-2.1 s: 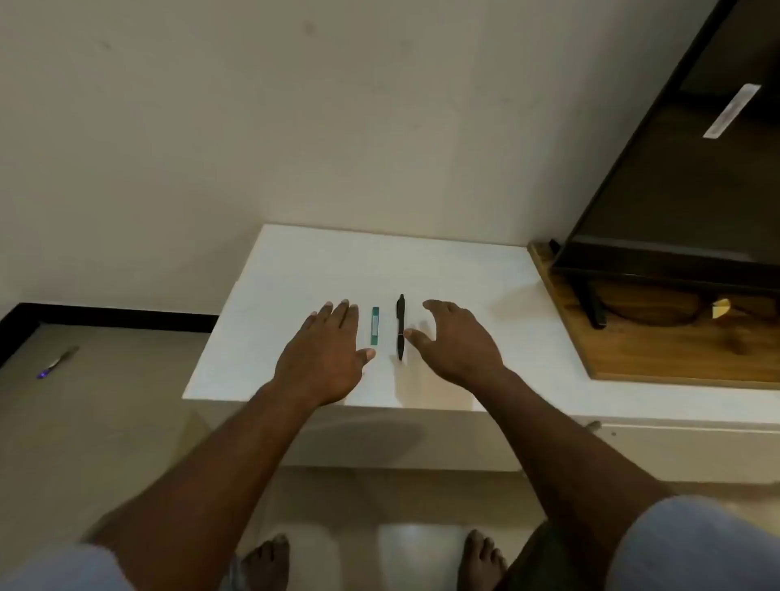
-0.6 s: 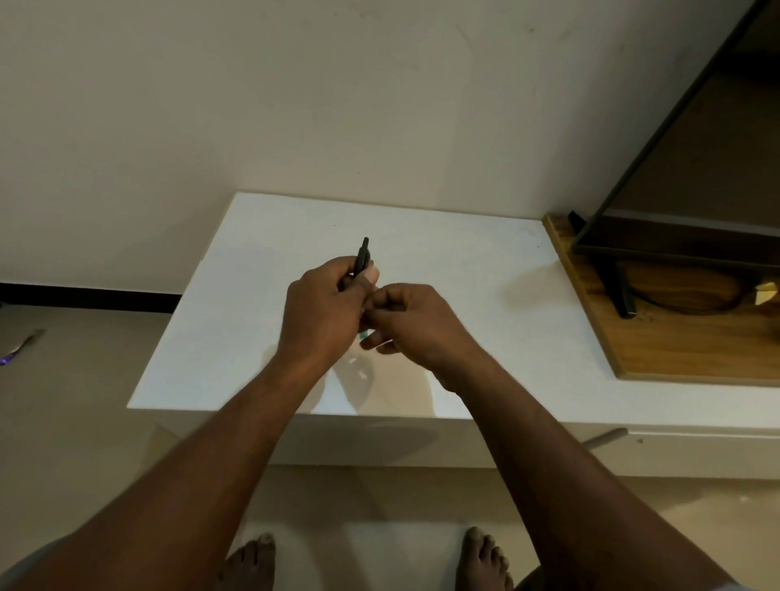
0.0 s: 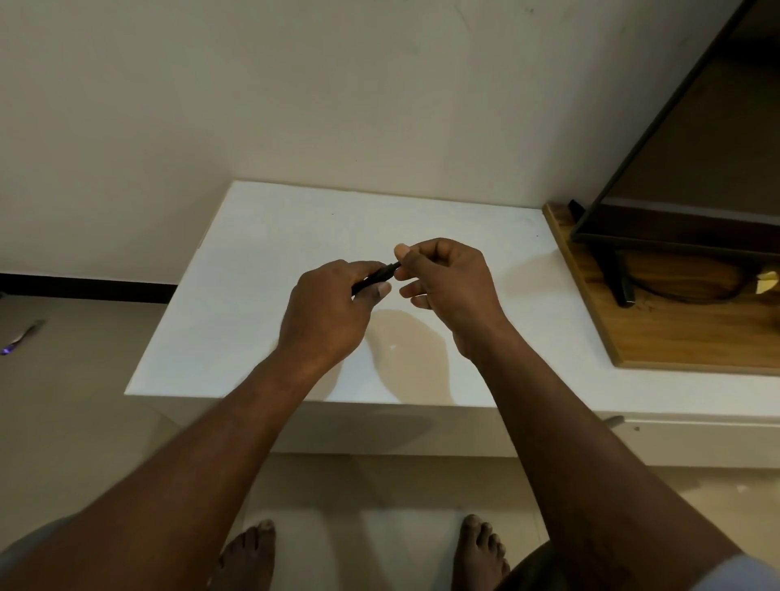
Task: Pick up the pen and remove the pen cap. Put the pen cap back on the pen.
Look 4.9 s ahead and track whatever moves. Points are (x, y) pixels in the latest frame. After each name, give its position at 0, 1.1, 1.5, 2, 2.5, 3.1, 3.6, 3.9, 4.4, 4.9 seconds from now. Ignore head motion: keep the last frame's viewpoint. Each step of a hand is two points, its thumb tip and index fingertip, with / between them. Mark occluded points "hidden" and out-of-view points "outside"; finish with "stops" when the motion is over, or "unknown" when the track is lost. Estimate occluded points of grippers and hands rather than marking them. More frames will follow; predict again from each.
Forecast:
black mechanical pencil: (368, 281) (361, 287) (361, 289) (364, 291) (367, 290) (358, 288) (361, 296) (370, 294) (389, 309) (408, 329)
small black pencil cap: (397, 264) hidden hidden hidden hidden (471, 299) (471, 299) hidden hidden hidden
tiny pencil eraser plug: hidden (392, 276) (393, 277) (398, 284) hidden hidden (456, 299) hidden hidden hidden
left hand: (384, 276)/(388, 264) (373, 281)/(377, 277) (374, 284)/(377, 281) (381, 285)/(382, 279) (382, 282)/(385, 276) (357, 289)/(366, 285) (363, 296)/(370, 285) (373, 294)/(372, 285) (395, 311)/(387, 304) (356, 309)/(347, 309)
right hand: (401, 247)/(405, 264) (481, 285)/(474, 288) (468, 286)/(480, 283) (400, 271)/(403, 282) (402, 268)/(408, 280) (469, 259)/(472, 267) (482, 256)/(472, 252) (428, 265)/(430, 273) (401, 276)/(402, 283) (413, 302)/(421, 316)

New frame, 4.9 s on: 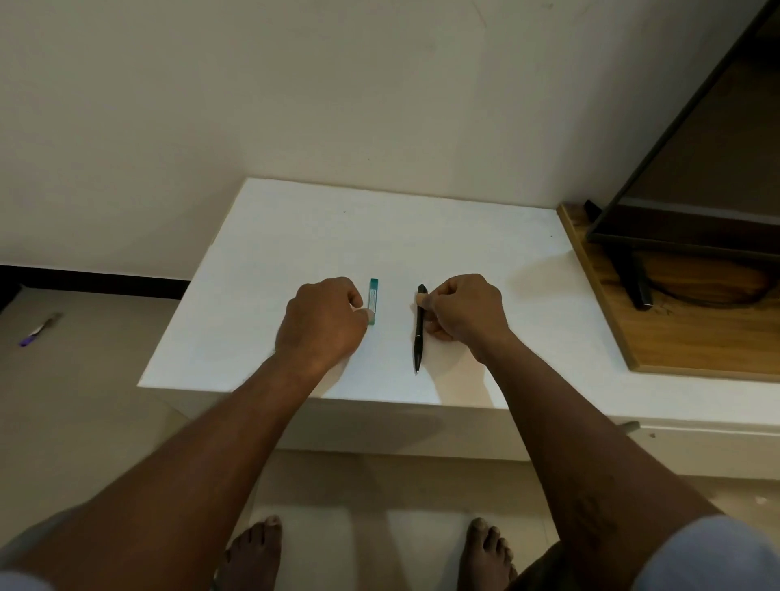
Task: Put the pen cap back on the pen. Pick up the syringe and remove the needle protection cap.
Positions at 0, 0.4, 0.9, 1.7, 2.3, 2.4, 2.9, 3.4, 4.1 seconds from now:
translucent teal lead case: (372, 302) (370, 300) (379, 319) (385, 283) (388, 281) (395, 280) (405, 279) (413, 274) (413, 275)
small teal lead case cap: (373, 283) (372, 285) (388, 306) hidden hidden hidden (365, 299) stops
left hand: (367, 307)/(358, 307) (376, 302)/(353, 310) (385, 327)/(359, 330) (382, 292)/(373, 293) (384, 301)/(380, 294) (389, 306)/(385, 296) (352, 252)/(378, 277) (352, 247)/(380, 279) (354, 246)/(383, 280)
right hand: (424, 300)/(432, 315) (429, 279)/(436, 291) (405, 280)/(414, 290) (429, 280)/(431, 290) (397, 277)/(398, 283) (392, 278)/(394, 283) (402, 274)/(401, 265) (406, 269)/(401, 259) (404, 270)/(400, 258)

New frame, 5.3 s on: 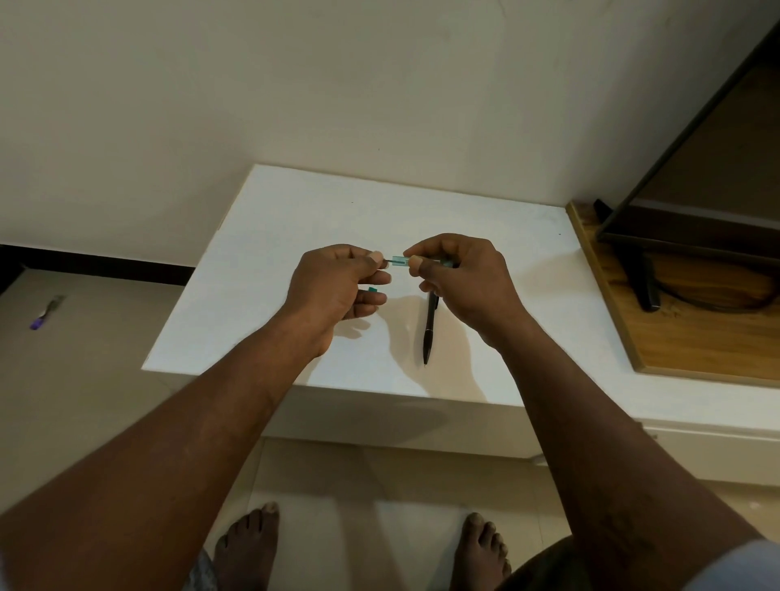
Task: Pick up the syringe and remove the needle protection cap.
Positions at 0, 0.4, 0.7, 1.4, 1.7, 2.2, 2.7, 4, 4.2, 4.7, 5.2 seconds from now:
thin pencil lead: (391, 261) (389, 255) (388, 252) (385, 248) (382, 241) (375, 241) (379, 241) hidden hidden hidden hidden
left hand: (372, 251)/(378, 258) (368, 238)/(370, 240) (365, 231)/(367, 236) (363, 228)/(365, 233) (354, 220)/(363, 223) (348, 217)/(353, 226) (346, 219)/(360, 227) (368, 253)/(388, 268) (373, 259)/(388, 265) (374, 267)/(389, 265) (378, 271)/(390, 267)

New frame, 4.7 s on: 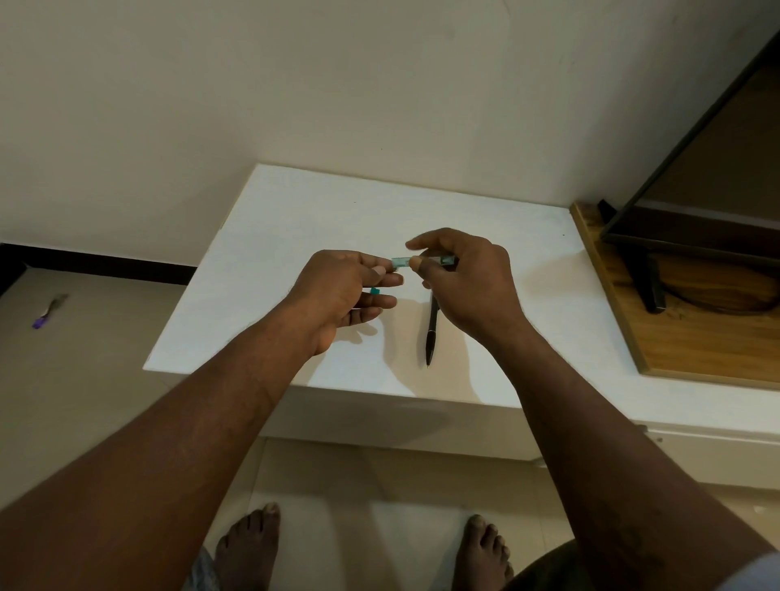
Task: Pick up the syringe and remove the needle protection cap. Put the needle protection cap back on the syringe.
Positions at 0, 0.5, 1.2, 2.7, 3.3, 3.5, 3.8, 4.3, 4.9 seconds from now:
translucent teal lead case: (423, 261) (421, 265) (418, 256) (426, 245) (404, 254) (397, 257) (360, 247) (342, 252) (366, 259)
thin pencil lead: hidden hidden (392, 250) (374, 212) (414, 311) (411, 307) (369, 297) (354, 301) (375, 310)
left hand: (377, 268)/(392, 265) (381, 271)/(393, 267) (370, 241)/(380, 246) (348, 219)/(361, 225) (396, 280)/(401, 285) (394, 275)/(397, 277) (362, 266)/(358, 269) (342, 273)/(339, 282) (365, 279)/(363, 286)
right hand: (417, 256)/(411, 245) (413, 258)/(406, 249) (421, 254)/(414, 248) (426, 240)/(420, 233) (407, 257)/(408, 240) (402, 258)/(402, 243) (404, 264)/(399, 260) (382, 291)/(373, 288) (402, 257)/(404, 251)

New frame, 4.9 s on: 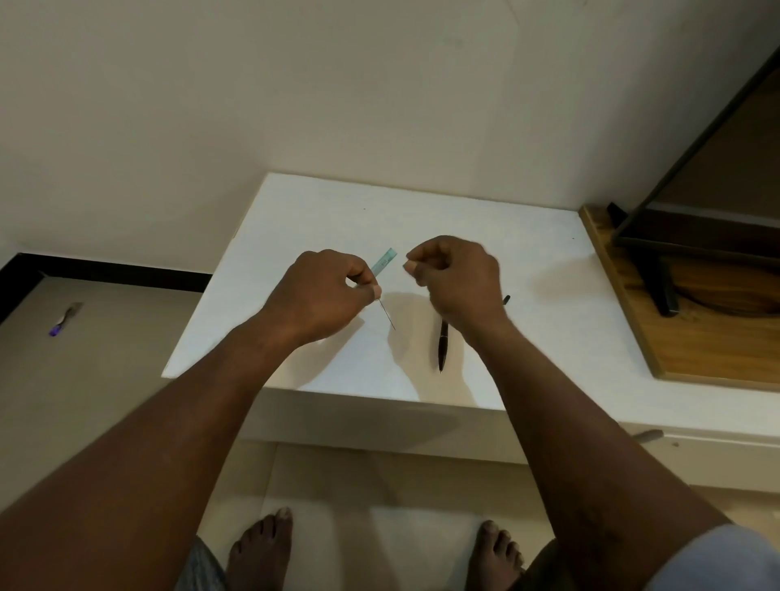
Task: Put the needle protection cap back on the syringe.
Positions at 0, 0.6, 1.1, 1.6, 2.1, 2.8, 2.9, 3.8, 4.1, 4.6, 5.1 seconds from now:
translucent teal lead case: (378, 266) (396, 273) (395, 273) (393, 268) (389, 268) (389, 263) (386, 261) (375, 257) (392, 269) (404, 298) (383, 303)
small teal lead case cap: hidden (421, 256) (420, 256) (418, 255) (417, 257) (413, 249) (408, 245) (394, 244) (411, 254) (398, 268) (384, 282)
left hand: (378, 286)/(375, 293) (392, 291)/(390, 292) (393, 288)/(391, 288) (388, 282)/(387, 285) (385, 279)/(383, 282) (386, 277)/(383, 279) (383, 275)/(380, 277) (374, 268)/(367, 268) (388, 282)/(385, 287) (364, 283)/(371, 289) (357, 280)/(361, 292)
right hand: (414, 263)/(415, 257) (425, 255)/(427, 251) (426, 256)/(427, 251) (425, 254)/(426, 250) (424, 256)/(424, 252) (436, 251)/(438, 227) (429, 260)/(430, 228) (403, 286)/(399, 238) (410, 264)/(413, 246) (409, 268)/(415, 268) (400, 268)/(402, 270)

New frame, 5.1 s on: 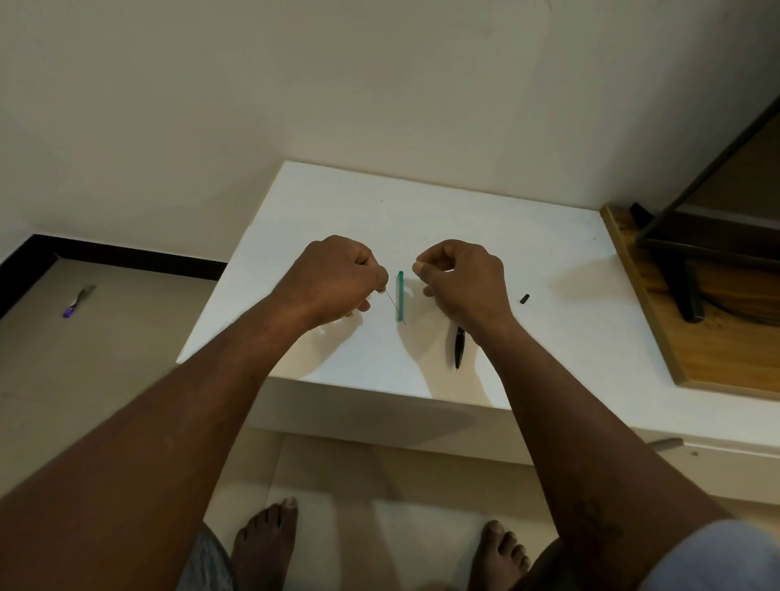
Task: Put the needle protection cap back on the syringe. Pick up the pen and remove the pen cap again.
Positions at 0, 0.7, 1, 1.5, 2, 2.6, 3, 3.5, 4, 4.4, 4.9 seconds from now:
black mechanical pencil: (459, 338) (459, 338) (459, 338) (459, 338) (459, 338) (459, 338) (459, 338) (459, 338) (459, 338) (472, 327) (468, 306)
translucent teal lead case: (400, 296) (400, 296) (400, 296) (415, 305) (425, 305) (408, 293) (412, 295) (412, 298) (412, 290) (413, 283) hidden
small teal lead case cap: (401, 275) (401, 275) (401, 275) (426, 287) (442, 297) (413, 276) hidden hidden hidden (419, 275) (419, 275)
thin pencil lead: (394, 305) (422, 275) (435, 262) (441, 259) hidden hidden hidden hidden hidden hidden hidden
left hand: (376, 273)/(380, 285) (401, 257)/(398, 271) (393, 293)/(407, 251) (405, 302)/(425, 257) (418, 308)/(419, 273) (415, 297)/(400, 277) (424, 295)/(412, 273) (408, 300)/(409, 280) (429, 301)/(423, 279) (483, 314)/(447, 317) (456, 311)/(436, 325)
right hand: (419, 263)/(420, 264) (419, 290)/(414, 276) (441, 271)/(441, 259) (446, 268)/(448, 256) (455, 269)/(455, 258) (453, 268)/(452, 258) (456, 269)/(457, 257) (467, 267)/(466, 252) (470, 268)/(469, 253) (478, 266)/(479, 251) (496, 251)/(493, 240)

